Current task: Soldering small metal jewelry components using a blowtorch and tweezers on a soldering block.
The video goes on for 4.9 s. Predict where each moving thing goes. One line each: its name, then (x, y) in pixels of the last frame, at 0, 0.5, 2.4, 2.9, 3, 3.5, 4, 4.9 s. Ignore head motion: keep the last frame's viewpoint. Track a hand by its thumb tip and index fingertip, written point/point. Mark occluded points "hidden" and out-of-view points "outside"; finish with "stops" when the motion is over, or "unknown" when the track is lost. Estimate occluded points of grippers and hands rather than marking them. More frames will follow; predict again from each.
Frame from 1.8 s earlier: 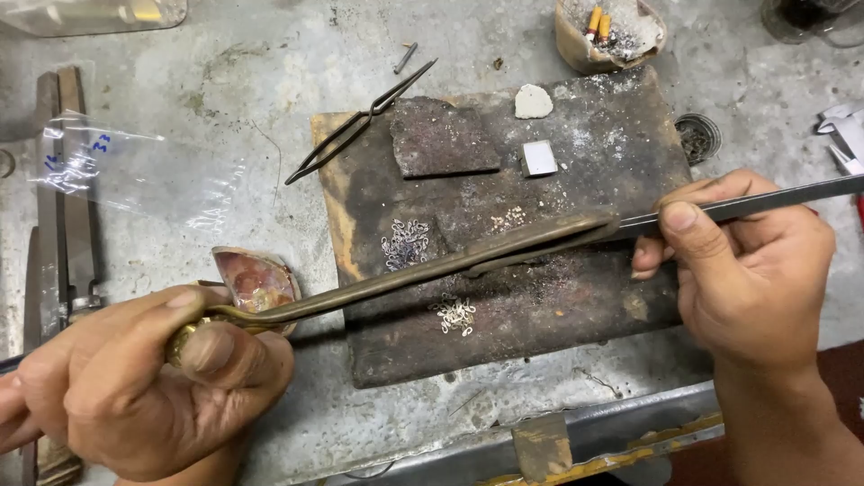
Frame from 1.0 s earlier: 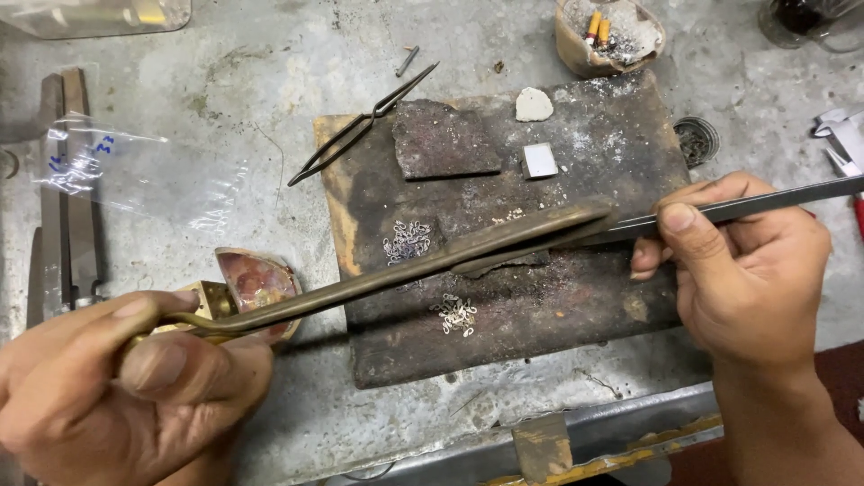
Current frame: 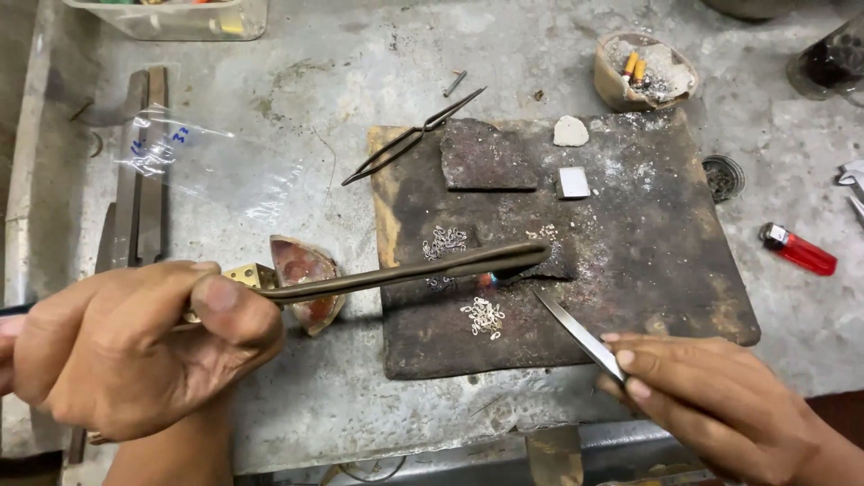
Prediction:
brass blowtorch: (344, 283) (359, 281) (359, 279) (358, 281) (358, 281) (363, 283) (363, 284) (364, 275)
left hand: (199, 274)/(205, 282) (232, 273)/(220, 273) (197, 291)/(188, 267) (189, 296)/(180, 268) (191, 295)/(183, 269) (195, 293)/(187, 266) (199, 292)/(187, 271) (198, 277)/(199, 269)
right hand: (661, 418)/(629, 382) (635, 413)/(612, 379) (643, 394)/(609, 367) (650, 364)/(619, 344) (648, 378)/(611, 360) (647, 377)/(609, 363) (623, 409)/(602, 374) (615, 390)/(610, 370)

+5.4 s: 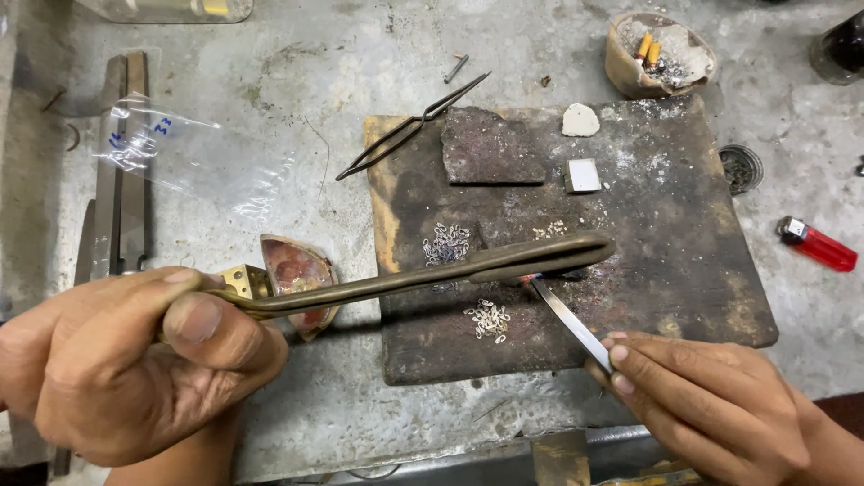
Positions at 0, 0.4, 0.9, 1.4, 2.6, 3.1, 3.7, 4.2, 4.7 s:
brass blowtorch: (358, 289) (356, 288) (300, 243) (302, 238) (357, 301) (360, 292) (362, 289) (355, 287) (276, 228)
left hand: (174, 295)/(172, 279) (173, 290)/(174, 280) (77, 273)/(162, 293) (87, 259)/(175, 313) (148, 319)/(149, 303) (152, 310)/(158, 290) (157, 307)/(164, 288) (167, 292)/(178, 294) (56, 261)/(132, 285)
right hand: (615, 385)/(619, 374) (616, 383)/(620, 374) (618, 385)/(621, 376) (633, 386)/(623, 360) (635, 424)/(616, 375) (618, 399)/(618, 378) (622, 408)/(616, 381) (619, 402)/(620, 380) (629, 405)/(625, 378)

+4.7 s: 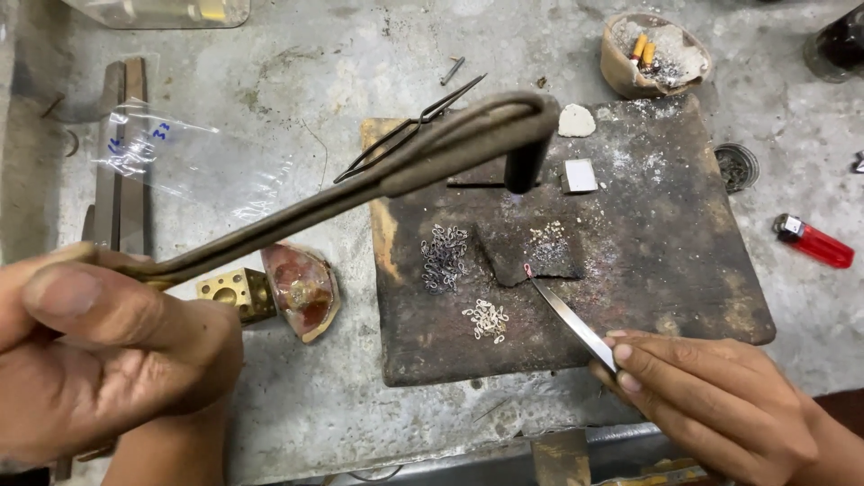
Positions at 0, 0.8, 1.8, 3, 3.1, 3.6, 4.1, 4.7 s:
brass blowtorch: (270, 229) (238, 209) (132, 271) (281, 238) (293, 242) (357, 283) (303, 245) (300, 246)
long steel tweezers: (613, 364) (629, 386) (672, 335) (720, 303) (717, 298) (763, 304) (757, 275) (747, 281)
left hand: (49, 263)/(127, 288) outside/(63, 278) outside (57, 273)/(125, 282) (87, 284)/(144, 284) (169, 289)/(188, 313) (81, 256)/(158, 324) (112, 250)/(161, 290)
right hand: (624, 402)/(620, 375) (652, 422)/(633, 388) (629, 342)/(639, 325) (670, 288)/(701, 291) (671, 287)/(694, 288) (708, 301)/(729, 282) (743, 284)/(743, 268) (709, 289)/(712, 273)

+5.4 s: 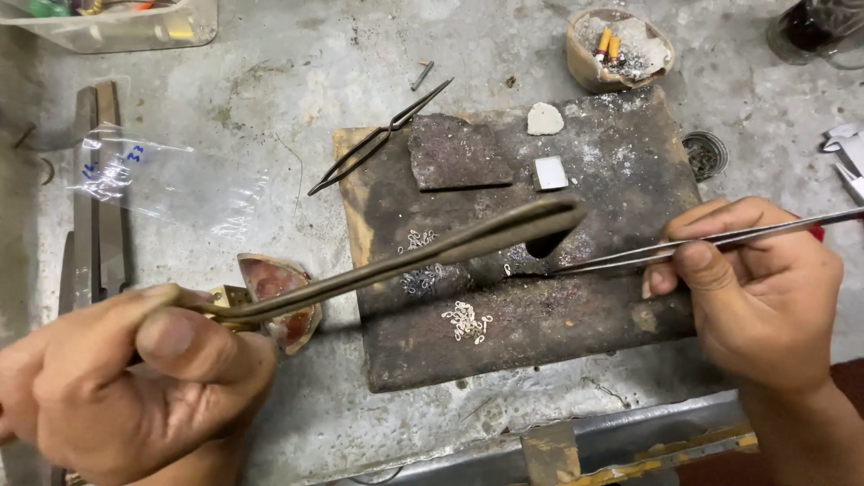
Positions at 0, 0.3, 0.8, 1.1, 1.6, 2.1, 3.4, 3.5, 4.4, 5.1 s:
brass blowtorch: (331, 286) (369, 294) (375, 294) (360, 301) (364, 300) (369, 297) (364, 289) (361, 289) (296, 285) (368, 297)
long steel tweezers: (711, 242) (707, 234) (702, 249) (703, 251) (701, 246) (702, 244) (700, 239) (702, 237) (701, 175) (720, 230)
left hand: (140, 298)/(192, 344) (224, 311)/(214, 297) (232, 311)/(211, 300) (185, 327)/(177, 308) (202, 314)/(198, 303) (209, 325)/(195, 302) (213, 309)/(203, 292) (202, 314)/(198, 294) (117, 307)/(161, 328) (204, 328)/(198, 312)
right hand: (685, 246)/(689, 243) (673, 240)/(680, 235) (677, 251)/(686, 242) (674, 253)/(682, 245) (675, 247)/(685, 243) (675, 245)/(687, 239) (675, 238)/(682, 236) (680, 232)/(685, 231) (666, 165)/(669, 177) (706, 226)/(703, 238)

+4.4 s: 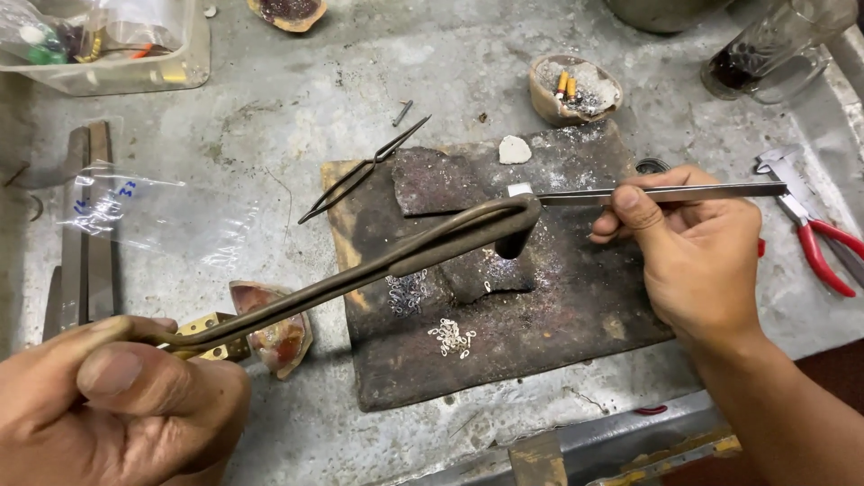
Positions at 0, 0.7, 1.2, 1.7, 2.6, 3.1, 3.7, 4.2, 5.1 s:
brass blowtorch: (290, 305) (358, 313) (378, 313) (371, 317) (373, 328) (374, 327) (375, 327) (375, 326) (360, 326)
long steel tweezers: (648, 194) (669, 242) (666, 239) stops
left hand: (123, 329)/(161, 350) (206, 345)/(197, 333) (235, 342)/(221, 322) (221, 343)/(212, 324) (220, 359)/(206, 335) (224, 353)/(209, 336) (224, 357)/(215, 333) (221, 366)/(211, 333) (202, 364)/(184, 337)
right hand: (618, 187)/(622, 197) (657, 239)/(656, 250) (640, 241)/(644, 249) (637, 242)/(643, 244) stops

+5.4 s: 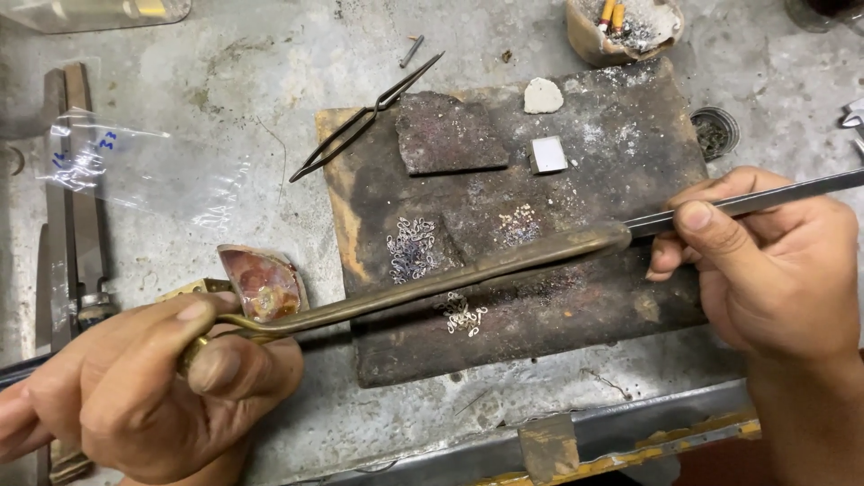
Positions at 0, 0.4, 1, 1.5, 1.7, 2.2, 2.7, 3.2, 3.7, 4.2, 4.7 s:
brass blowtorch: (371, 301) (368, 301) (292, 284) (311, 310) (307, 308) (301, 304) (300, 305) (297, 300) (305, 302) (300, 307) (306, 302)
long steel tweezers: (718, 209) (718, 208) (610, 356) (604, 350) (601, 349) stops
left hand: (204, 350)/(189, 313) (186, 351)/(174, 309) (76, 320)/(93, 315) (113, 343)/(109, 328) (112, 334)/(97, 319) (97, 345)/(85, 315) (80, 365)/(87, 316) (69, 351)/(83, 316) (89, 361)/(92, 317) (79, 357)/(83, 327) (92, 351)/(92, 317)
right hand: (685, 212)/(693, 216) (686, 209)/(691, 216) (660, 404)/(615, 362) (654, 389)/(612, 335) (649, 393)/(606, 334) (653, 408)/(608, 345) (621, 382)/(609, 357) (624, 395)/(600, 362) (637, 428)/(602, 359) (618, 382)/(605, 357) (648, 432)/(605, 357)

